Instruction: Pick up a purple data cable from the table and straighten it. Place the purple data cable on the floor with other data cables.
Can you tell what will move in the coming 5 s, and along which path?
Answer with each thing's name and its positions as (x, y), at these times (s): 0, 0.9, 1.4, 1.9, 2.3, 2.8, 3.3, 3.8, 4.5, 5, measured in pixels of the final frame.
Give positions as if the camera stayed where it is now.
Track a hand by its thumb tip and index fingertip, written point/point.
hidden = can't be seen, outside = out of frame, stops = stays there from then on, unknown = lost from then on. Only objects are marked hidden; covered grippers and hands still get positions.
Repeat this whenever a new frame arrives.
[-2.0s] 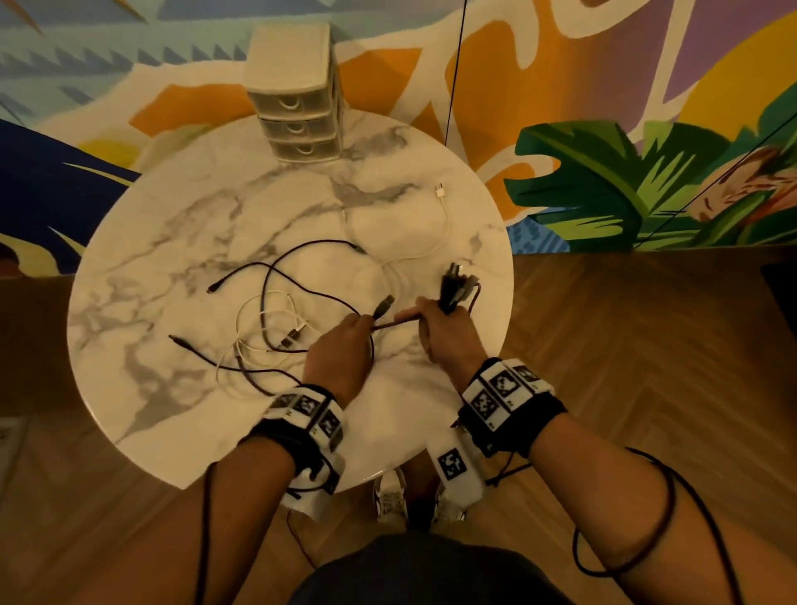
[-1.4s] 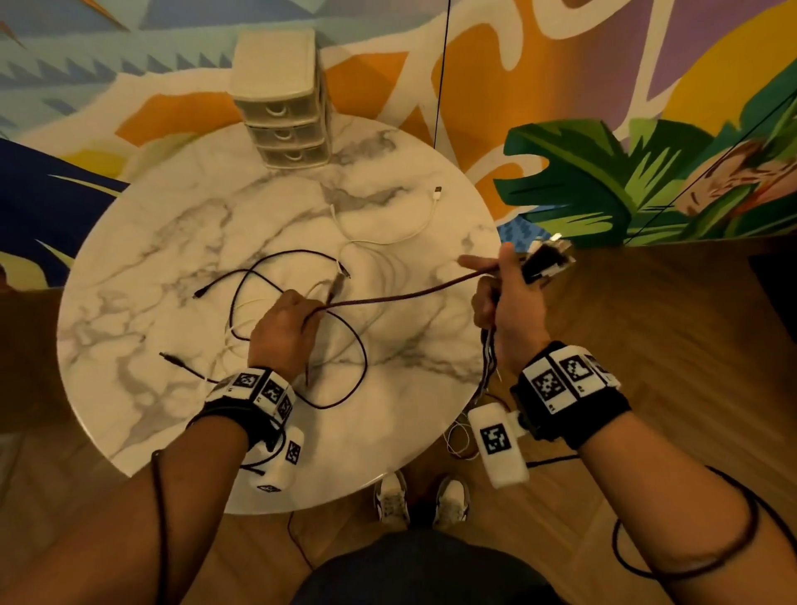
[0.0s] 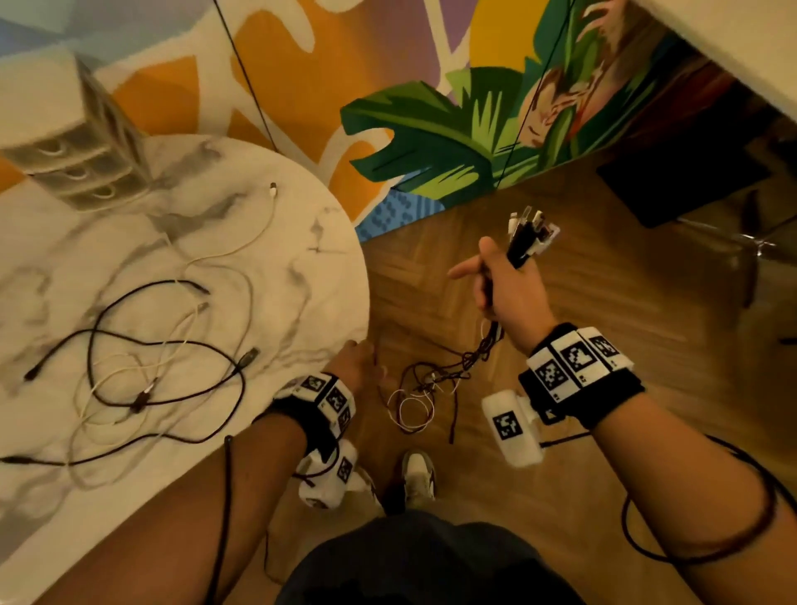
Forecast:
bundle of data cables: (501, 306) (463, 272) (402, 246) (435, 193) (401, 135) (376, 137) (431, 204) (408, 259) (394, 297) (375, 330)
left hand: (382, 365)/(376, 360) (520, 199)/(503, 228) (414, 257)/(403, 272) (448, 152)/(438, 171) (404, 13)/(383, 49) (363, 28)/(354, 45) (436, 210)/(434, 214) (431, 204)/(432, 236) (400, 311)/(402, 303) (259, 357)/(245, 357)
right hand: (490, 237)/(456, 277) (426, 292)/(433, 303) (404, 273)/(403, 279) (431, 299)/(455, 308) (456, 338)/(464, 348) (459, 348)/(472, 346) (404, 252)/(402, 258) (461, 333)/(457, 328) (369, 273)/(342, 300) (352, 309)/(323, 342)

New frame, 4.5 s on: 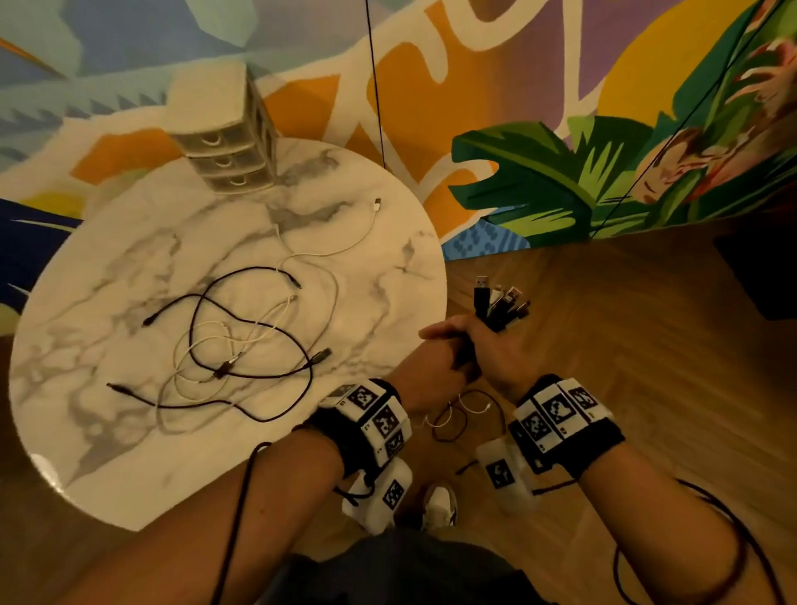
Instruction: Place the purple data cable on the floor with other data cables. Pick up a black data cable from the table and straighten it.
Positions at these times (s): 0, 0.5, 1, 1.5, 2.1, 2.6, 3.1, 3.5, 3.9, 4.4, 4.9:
bundle of data cables: (476, 343) (448, 369) (402, 349) (404, 357) (464, 327) (507, 363) (518, 318) (479, 326) (464, 309) (475, 302) (509, 295)
black data cable: (191, 337) (191, 337) (200, 370) (229, 377) (309, 343) hidden hidden hidden hidden hidden hidden
left hand: (479, 359)/(482, 350) (329, 359)/(317, 355) (373, 321)/(375, 320) (371, 361)/(374, 348) (286, 326)/(278, 357) (425, 464)/(431, 432) (543, 306)/(546, 332) (535, 272)/(501, 306) (563, 237)/(504, 245) (571, 223)/(509, 234) (526, 298)/(524, 308)
right hand: (456, 313)/(424, 332) (430, 342)/(395, 366) (373, 337)/(368, 361) (388, 319)/(373, 356) (494, 261)/(478, 300) (526, 294)/(517, 334) (513, 277)/(490, 289) (464, 376)/(472, 394) (509, 404)/(517, 420) (525, 396)/(537, 407) (510, 297)/(487, 280)

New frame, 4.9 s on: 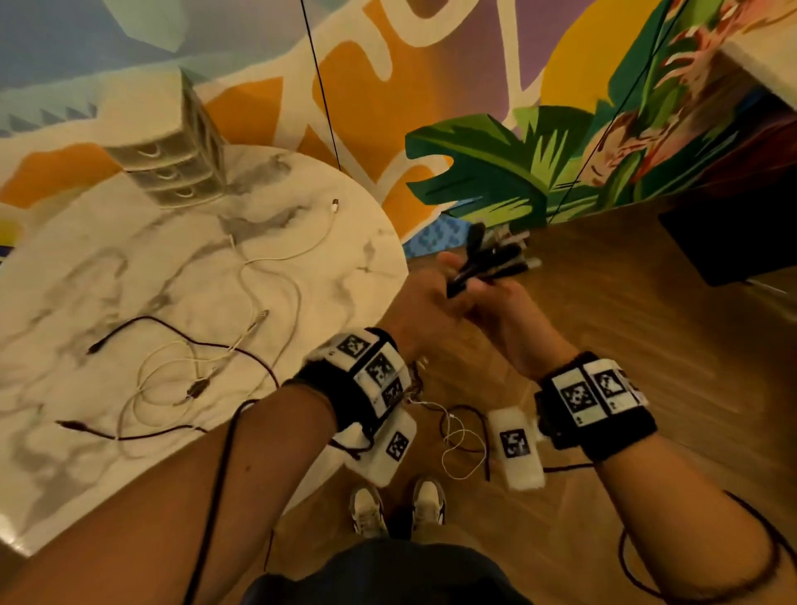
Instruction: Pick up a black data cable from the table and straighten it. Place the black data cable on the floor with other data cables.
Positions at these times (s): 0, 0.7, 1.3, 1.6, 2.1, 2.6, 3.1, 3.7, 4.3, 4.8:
bundle of data cables: (463, 284) (431, 365) (414, 359) (404, 363) (348, 390) (366, 358) (364, 364) (364, 356) (387, 351) (389, 331)
black data cable: (273, 375) (273, 375) (273, 375) (275, 387) (315, 358) (323, 326) (355, 314) (230, 322) (271, 311) (278, 316)
left hand: (480, 286)/(479, 296) (476, 320)/(454, 289) (382, 316)/(369, 301) (256, 437)/(252, 421) (322, 400)/(323, 388) (237, 393)/(237, 401) (264, 351)/(265, 349) (317, 302)/(321, 300) (368, 301)/(380, 291) (345, 303)/(362, 274)
right hand: (463, 286)/(441, 272) (373, 325)/(398, 323) (390, 328)/(367, 348) (382, 333)/(368, 377) (326, 377)/(332, 404) (341, 328)/(327, 339) (339, 343)/(350, 368) (334, 324)/(312, 348) (338, 327)/(337, 332) (382, 279)/(372, 318)

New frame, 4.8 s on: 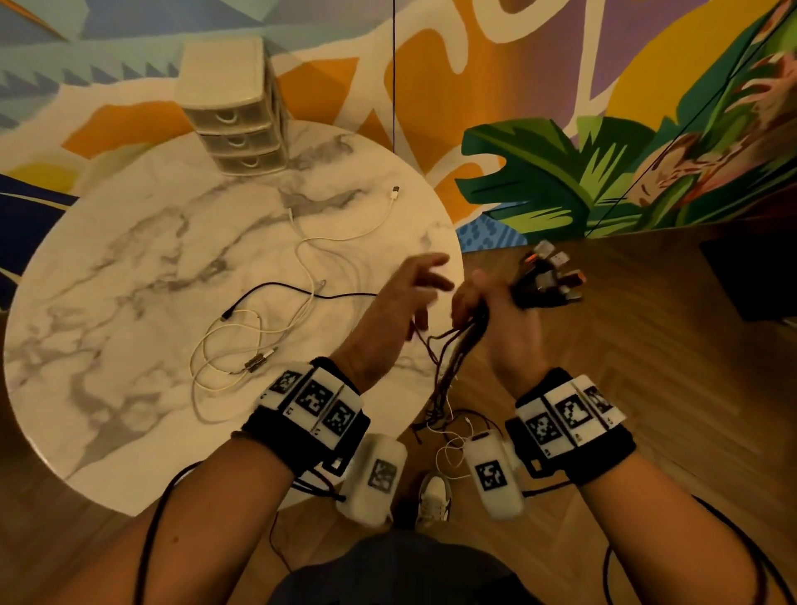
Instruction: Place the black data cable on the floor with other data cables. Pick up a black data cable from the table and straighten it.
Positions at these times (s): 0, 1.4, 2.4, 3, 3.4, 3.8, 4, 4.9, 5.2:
bundle of data cables: (479, 324) (551, 340) (601, 341) (556, 294) (530, 277) (597, 294) (548, 300) (574, 319) (529, 322)
black data cable: (371, 296) (434, 272) hidden hidden hidden hidden hidden hidden hidden
left hand: (438, 291)/(455, 264) (356, 302)/(353, 331) (605, 366)/(608, 319) (636, 244)/(617, 262) (644, 187)/(596, 199) (714, 240)/(639, 240) (719, 218)/(655, 243) (560, 334)/(562, 319) (527, 339)/(528, 328)
right hand: (476, 272)/(466, 310) (573, 259)/(532, 294) (601, 277)/(565, 294) (507, 341)/(532, 362) (562, 387)/(565, 402) (605, 387)/(608, 395) (586, 400)/(593, 413) (532, 301)/(510, 289) (513, 285)/(483, 302)

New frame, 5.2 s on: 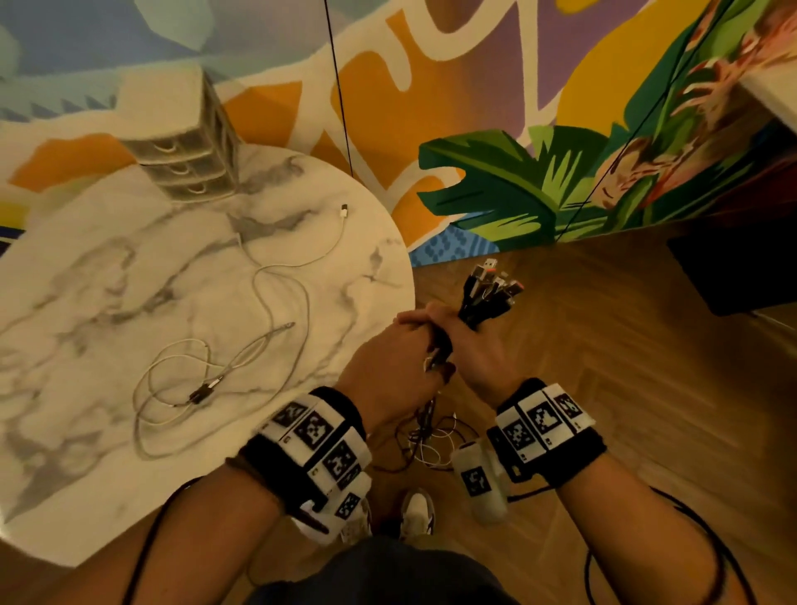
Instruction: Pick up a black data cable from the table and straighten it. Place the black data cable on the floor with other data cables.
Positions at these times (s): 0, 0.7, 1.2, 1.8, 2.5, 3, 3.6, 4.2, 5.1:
bundle of data cables: (451, 339) (439, 394) (424, 378) (389, 374) (380, 373) (385, 379) (442, 347) (423, 373) (482, 338)
white data cable: (281, 387) (281, 387) (276, 386) (330, 370) (334, 396) (341, 438) (310, 339) (389, 374) (354, 202)
left hand: (449, 358)/(453, 345) (471, 329)/(468, 318) (267, 340)/(257, 318) (333, 383)/(334, 385) (371, 334)/(380, 339) (384, 340)/(400, 343) (238, 347)/(241, 366) (369, 375)/(363, 380) (273, 272)/(276, 324)
right hand: (433, 303)/(405, 321) (446, 338)/(456, 332) (406, 342)/(378, 341) (361, 342)/(335, 351) (355, 363)/(344, 388) (367, 366)/(353, 393) (469, 282)/(452, 328) (412, 319)/(379, 342) (502, 290)/(463, 310)

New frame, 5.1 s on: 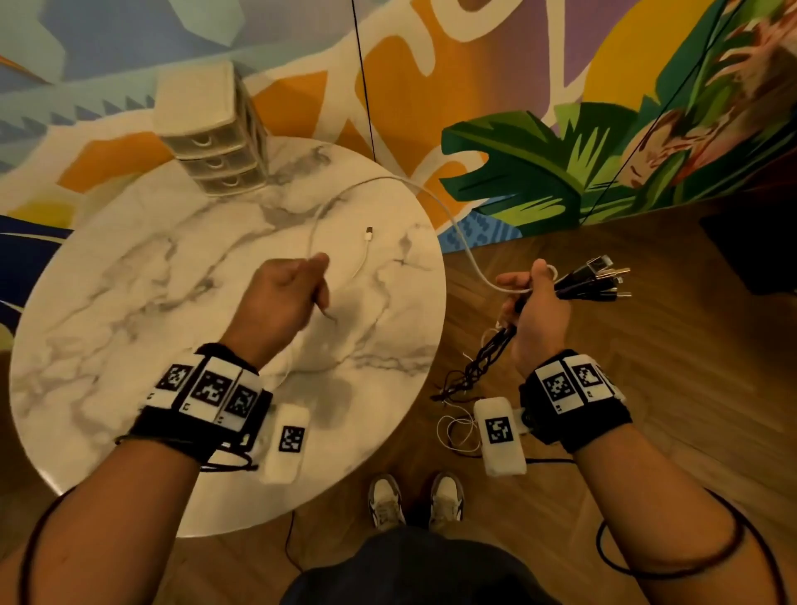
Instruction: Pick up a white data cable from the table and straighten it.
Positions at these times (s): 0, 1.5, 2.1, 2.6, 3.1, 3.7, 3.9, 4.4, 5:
bundle of data cables: (523, 312) (615, 295) (505, 238) (586, 290) (570, 226) (554, 197) (574, 218) (556, 267) (562, 291)
white data cable: (398, 178) (661, 246) hidden hidden hidden hidden hidden hidden hidden
left hand: (321, 250)/(325, 301) (631, 301)/(651, 291) (608, 139)/(575, 161) (596, 275)/(560, 295) (628, 200)/(606, 206) (616, 156)/(597, 158) (606, 198)/(593, 193) (579, 262)/(561, 258) (601, 223)/(592, 272)
right hand: (542, 264)/(504, 284) (620, 232)/(570, 243) (524, 384)/(538, 403) (550, 294)/(556, 301) (532, 345)/(546, 359) (533, 356)/(543, 374) (545, 371)/(550, 350) (520, 287)/(516, 287) (572, 382)/(571, 384)

